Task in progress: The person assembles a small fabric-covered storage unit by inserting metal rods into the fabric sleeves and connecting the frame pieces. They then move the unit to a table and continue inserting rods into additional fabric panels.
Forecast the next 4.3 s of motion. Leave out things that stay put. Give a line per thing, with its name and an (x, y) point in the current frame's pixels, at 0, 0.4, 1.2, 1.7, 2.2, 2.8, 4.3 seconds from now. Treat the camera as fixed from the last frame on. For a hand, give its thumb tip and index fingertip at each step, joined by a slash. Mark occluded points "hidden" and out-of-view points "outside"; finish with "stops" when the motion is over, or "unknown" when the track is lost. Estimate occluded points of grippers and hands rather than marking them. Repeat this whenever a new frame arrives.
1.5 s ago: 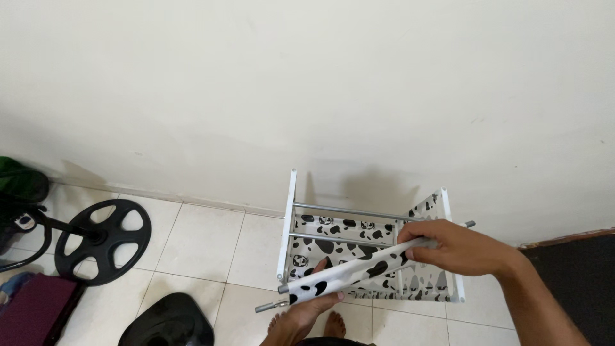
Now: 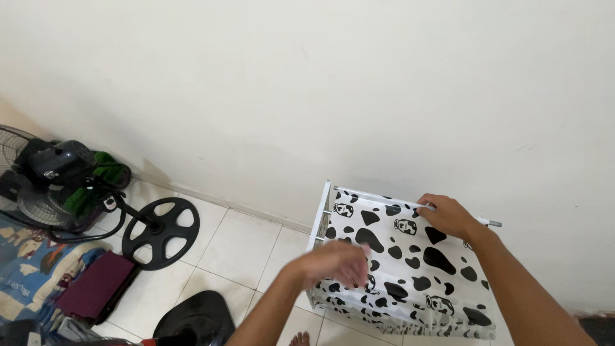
cow-print fabric shelf with rods: (404, 261) (391, 249) (391, 249) (381, 240) (389, 238) (390, 239) (379, 186)
cow-print storage rack frame: (389, 312) (383, 298) (385, 302) (373, 289) (379, 290) (381, 291) (351, 241)
left hand: (363, 247)/(358, 275) (317, 189)/(321, 192) (320, 194)/(327, 197) (315, 183)/(320, 183) (317, 182)/(321, 178) (324, 181)/(325, 179) (292, 203)/(293, 198)
right hand: (420, 211)/(419, 210) (413, 208)/(413, 207) (409, 207)/(408, 204) (475, 210)/(492, 209) (476, 225)/(483, 208) (481, 228)/(488, 209) (458, 233)/(466, 236)

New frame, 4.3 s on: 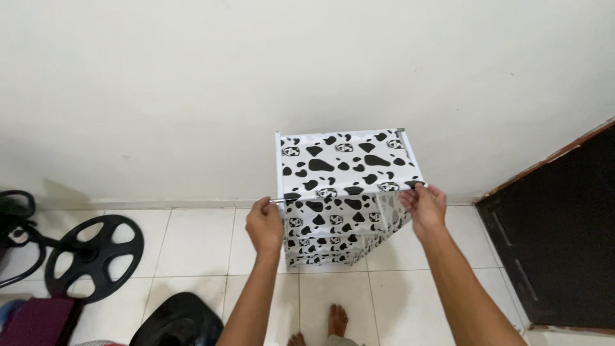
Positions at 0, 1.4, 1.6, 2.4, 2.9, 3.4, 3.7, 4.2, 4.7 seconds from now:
cow-print fabric shelf with rods: (347, 163) (339, 164) (339, 163) (337, 162) (340, 161) (333, 165) (333, 162) (335, 163) (323, 166)
cow-print storage rack frame: (336, 221) (334, 221) (336, 221) (334, 219) (337, 218) (331, 221) (331, 217) (331, 219) (323, 221)
left hand: (272, 203)/(269, 198) (260, 206)/(263, 202) (262, 207)/(266, 204) (262, 207)/(272, 205) (265, 205)/(277, 202) (259, 206)/(262, 202) (257, 205)/(261, 197) (257, 205)/(260, 193) (252, 199)/(262, 203)
right hand: (419, 185)/(424, 185) (412, 180)/(422, 174) (412, 179)/(421, 173) (408, 180)/(416, 174) (411, 180)/(418, 174) (415, 183)/(418, 178) (416, 186)/(417, 180) (420, 191)/(414, 185) (408, 194)/(407, 192)

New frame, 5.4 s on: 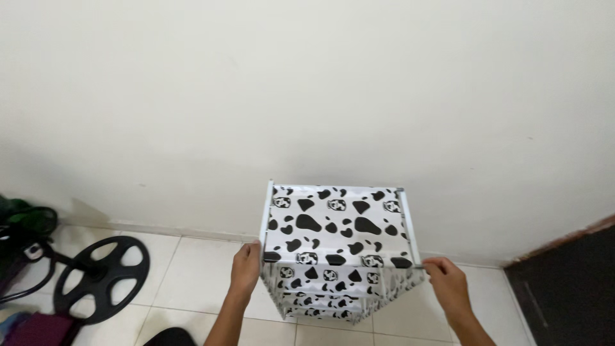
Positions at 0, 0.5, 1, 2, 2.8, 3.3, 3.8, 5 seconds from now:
cow-print fabric shelf with rods: (336, 225) (346, 260) (355, 281) (350, 284) (354, 284) (360, 280) (371, 285) (353, 251)
cow-print storage rack frame: (333, 284) (344, 320) (361, 305) (353, 306) (357, 308) (364, 306) (372, 314) (351, 303)
left hand: (256, 241)/(263, 253) (289, 219)/(280, 210) (422, 229)/(419, 222) (428, 235)/(427, 235) (426, 235)/(427, 236) (430, 223)/(421, 211) (292, 202)/(302, 211) (271, 258)/(277, 266)
right hand: (427, 263)/(422, 263) (425, 226)/(416, 228) (441, 230)/(431, 239) (437, 229)/(435, 240) (436, 230)/(432, 243) (443, 229)/(435, 245) (452, 224)/(434, 230) (451, 289)/(434, 294)

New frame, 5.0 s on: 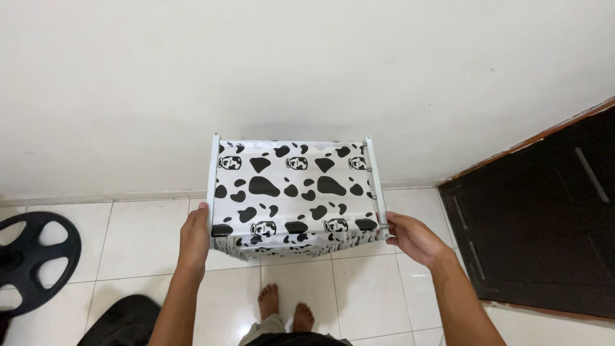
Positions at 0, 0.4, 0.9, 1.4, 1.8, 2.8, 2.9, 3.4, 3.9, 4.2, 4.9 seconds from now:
cow-print storage rack frame: (293, 238) (291, 236) (288, 237) (287, 235) (287, 237) (298, 241) (294, 241) (297, 234) (305, 236) (306, 238) (299, 229)
left hand: (202, 205)/(213, 212) (205, 201)/(218, 211) (199, 202)/(213, 211) (198, 201)/(212, 211) (198, 204)/(211, 214) (199, 152)/(204, 147) (200, 151)/(205, 145) (202, 150)/(202, 144) (217, 165)/(213, 160) (223, 166)/(216, 160) (220, 178)/(214, 167)
right hand: (388, 212)/(374, 219) (383, 216)/(366, 216) (379, 218)/(369, 216) (375, 213)/(367, 214) (371, 219)/(364, 203) (373, 152)/(369, 147) (368, 152)/(364, 147) (355, 160)/(363, 148) (359, 165)/(365, 156) (362, 166)/(369, 157) (383, 180)/(384, 171)

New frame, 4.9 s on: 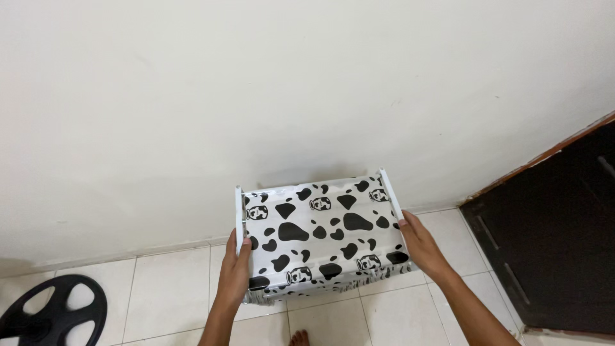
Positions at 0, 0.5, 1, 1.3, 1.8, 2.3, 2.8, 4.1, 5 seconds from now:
cow-print fabric shelf with rods: (324, 231) (324, 225) (327, 219) (329, 222) (337, 210) hidden hidden hidden hidden
cow-print storage rack frame: (327, 279) (328, 275) (329, 273) (332, 277) (353, 267) (330, 217) stops
left hand: (247, 238)/(239, 227) (252, 233)/(245, 221) (263, 235)/(249, 222) (267, 243)/(248, 234) (339, 247)/(329, 225) (457, 331)/(451, 305) outside outside outside
right hand: (402, 219)/(401, 209) (396, 225)/(396, 211) (393, 218)/(400, 204) (395, 217)/(411, 199) (425, 258)/(434, 237) outside outside outside outside

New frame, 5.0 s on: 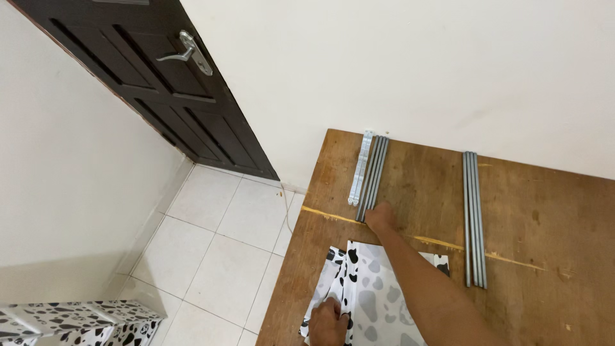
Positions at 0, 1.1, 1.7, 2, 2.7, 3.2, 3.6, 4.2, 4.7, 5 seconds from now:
cow-print fabric panel: (384, 298) outside outside outside outside outside outside outside stops
gray metal rod: (375, 179) (504, 262) (400, 252) (394, 255) (477, 309) (479, 307) (479, 308) (488, 303) stops
left hand: (346, 317)/(338, 313) (354, 314)/(361, 298) (385, 318)/(391, 301) (378, 319)/(376, 304) (372, 315)/(367, 309) (371, 315)/(372, 306) (371, 315)/(371, 305) (373, 316)/(374, 307) stops
right hand: (369, 211)/(376, 211) (456, 304)/(454, 307) (404, 311)/(397, 309) (447, 306)/(434, 309) (537, 327)/(544, 329) (534, 323)/(543, 330) (535, 323)/(547, 326) (548, 321)/(562, 320) (545, 321)/(562, 323) (550, 323)/(564, 321)

